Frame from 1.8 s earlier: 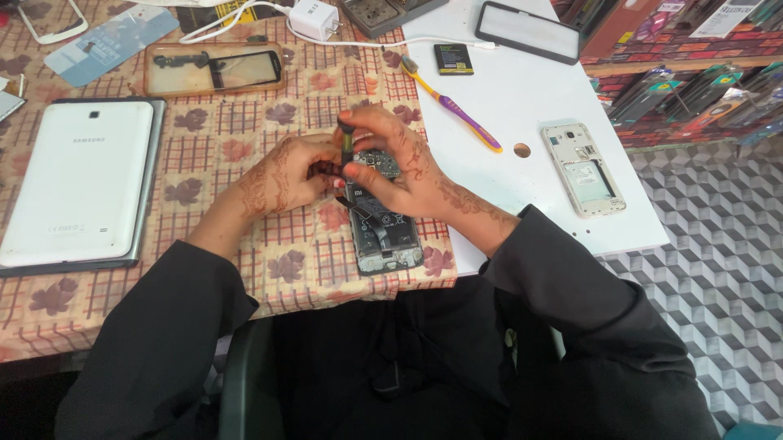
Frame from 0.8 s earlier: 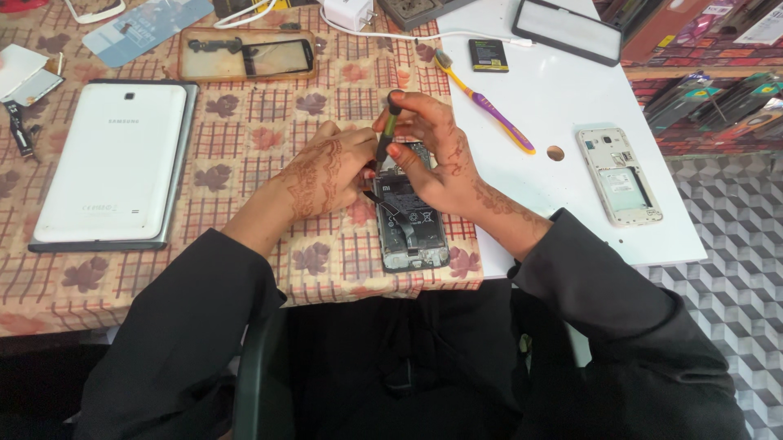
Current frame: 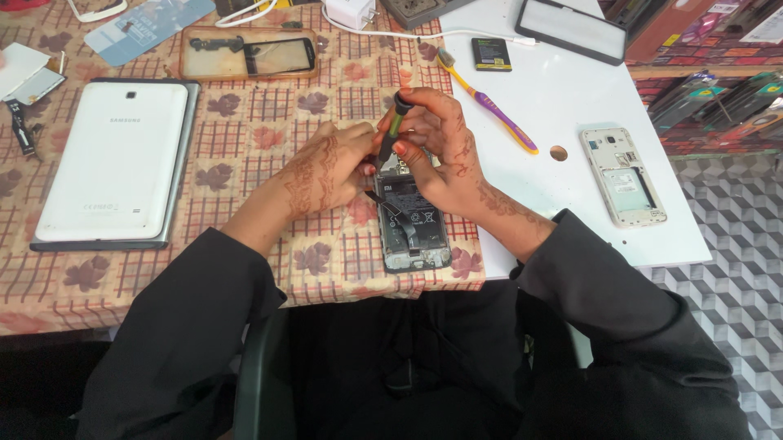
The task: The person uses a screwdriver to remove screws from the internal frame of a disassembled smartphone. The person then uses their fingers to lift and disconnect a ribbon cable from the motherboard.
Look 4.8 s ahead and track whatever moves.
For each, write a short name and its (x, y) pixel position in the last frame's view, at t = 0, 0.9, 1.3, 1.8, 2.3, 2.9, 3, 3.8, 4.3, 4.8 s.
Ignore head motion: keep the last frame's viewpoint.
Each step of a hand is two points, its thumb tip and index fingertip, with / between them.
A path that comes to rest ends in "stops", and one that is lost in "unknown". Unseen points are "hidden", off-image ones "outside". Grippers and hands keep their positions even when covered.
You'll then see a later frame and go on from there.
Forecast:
black and green precision screwdriver: (393, 128) (395, 127) (453, 97) (461, 117) (457, 116) (453, 126) (452, 124) stops
left hand: (365, 176)/(377, 163) (370, 179)/(372, 165) (353, 160)/(361, 149) (344, 161)/(356, 151) (347, 161)/(358, 151) (339, 152)/(356, 142) (340, 151)/(358, 141) (333, 139)/(340, 124) (338, 140)/(340, 130) (344, 141)/(343, 131)
right hand: (397, 146)/(405, 97) (397, 144)/(408, 92) (445, 117)/(476, 63) (460, 132)/(485, 81) (456, 134)/(477, 79) (452, 139)/(477, 100) (450, 140)/(470, 100) (448, 140)/(476, 91) (448, 132)/(467, 86) (443, 137)/(477, 70)

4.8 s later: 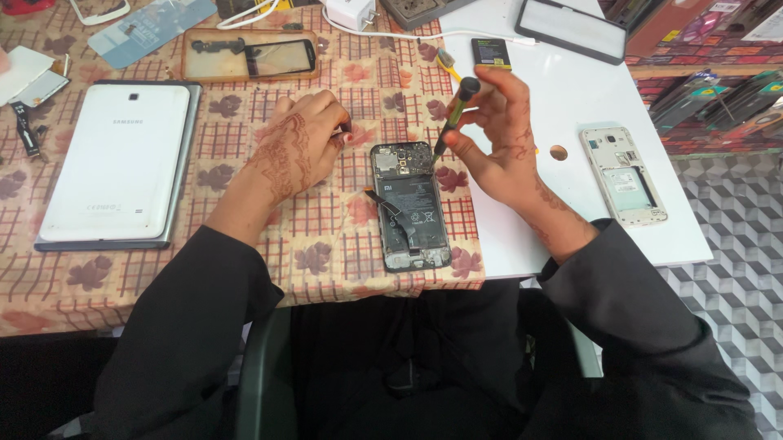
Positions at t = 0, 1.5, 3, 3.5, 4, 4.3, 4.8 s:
left hand: (343, 140)/(342, 130) (408, 166)/(411, 149) (420, 170)/(428, 158) stops
right hand: (442, 135)/(476, 67) (443, 147)/(467, 71) (458, 134)/(470, 78) (458, 134)/(471, 73) (439, 149)/(451, 100) (449, 158)/(461, 115) (437, 156)/(458, 108)

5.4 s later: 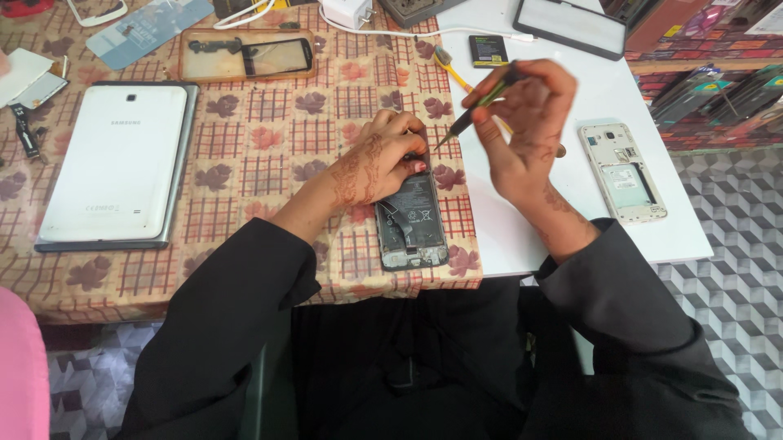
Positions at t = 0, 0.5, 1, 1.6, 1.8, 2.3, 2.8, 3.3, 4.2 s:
black and green precision screwdriver: (482, 103) (485, 100) (485, 100) (450, 125) (448, 125) (448, 128) (447, 130) (442, 130) (463, 119)
right hand: (468, 114)/(516, 73) (475, 106)/(526, 69) (473, 107)/(522, 68) (446, 135)/(470, 91) (444, 137)/(467, 93) (443, 143)/(465, 105) (443, 143)/(465, 106) (443, 141)/(450, 102) (460, 127)/(490, 93)

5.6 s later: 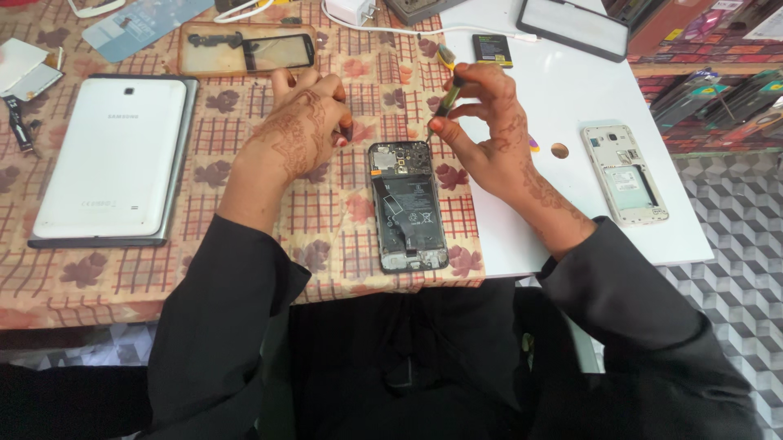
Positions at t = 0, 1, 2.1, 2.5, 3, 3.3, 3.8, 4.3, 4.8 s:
left hand: (329, 140)/(343, 134) (412, 187)/(403, 132) (414, 199)/(416, 151) (415, 199)/(418, 152) (414, 197)/(420, 153) (411, 196)/(419, 145) (419, 174)/(418, 141) (411, 162)/(424, 144) (412, 160)/(423, 144)
right hand: (438, 126)/(466, 77) (439, 114)/(464, 58) (450, 105)/(475, 48) (457, 108)/(478, 52) (442, 113)/(466, 59) (446, 123)/(472, 63) (454, 111)/(477, 57) (453, 113)/(471, 61) (453, 114)/(470, 62)

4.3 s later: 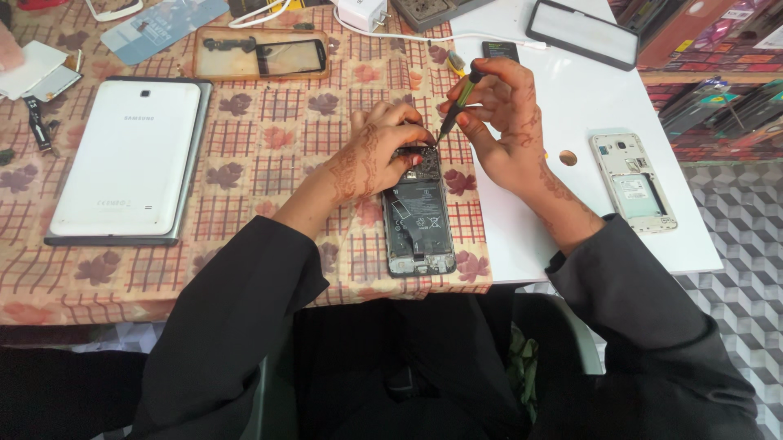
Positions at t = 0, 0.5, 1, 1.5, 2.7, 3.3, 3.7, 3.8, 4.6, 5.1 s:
black and green precision screwdriver: (459, 103) (460, 102) (460, 102) (451, 112) (459, 120) (461, 117) (463, 119) (473, 113) (497, 89) (489, 93)
left hand: (418, 164)/(431, 147) (419, 162)/(430, 147) (419, 164)/(430, 147) (419, 163)/(429, 142) (418, 164)/(428, 145) (419, 163)/(427, 144) (417, 165)/(428, 147) (417, 165)/(426, 147) (432, 160)/(431, 145) (434, 142)/(432, 134)
right hand: (461, 116)/(479, 66) (461, 117)/(479, 67) (461, 116)/(479, 66) (444, 135)/(461, 88) (444, 139)/(470, 108) (462, 130)/(484, 99) (462, 127)/(488, 103) (472, 121)/(504, 97) (492, 95)/(543, 73) (483, 100)/(522, 74)

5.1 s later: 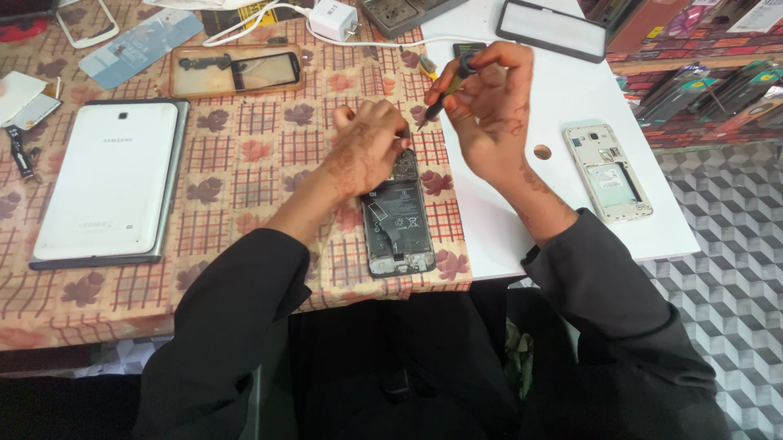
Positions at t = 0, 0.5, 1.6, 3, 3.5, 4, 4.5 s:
black and green precision screwdriver: (448, 90) (422, 105) (414, 117) (409, 124) (409, 123) (402, 125) (397, 131)
left hand: (406, 142)/(404, 134) (333, 168)/(338, 142) (369, 158)/(342, 152) (367, 210)/(356, 145) (367, 211)/(357, 144) (368, 209)/(358, 147) (369, 212)/(368, 141)
right hand: (443, 98)/(475, 70) (419, 117)/(448, 75) (405, 131)/(439, 87) (405, 139)/(433, 100) (402, 141)/(429, 102) (402, 139)/(419, 101) (400, 152)/(413, 108)

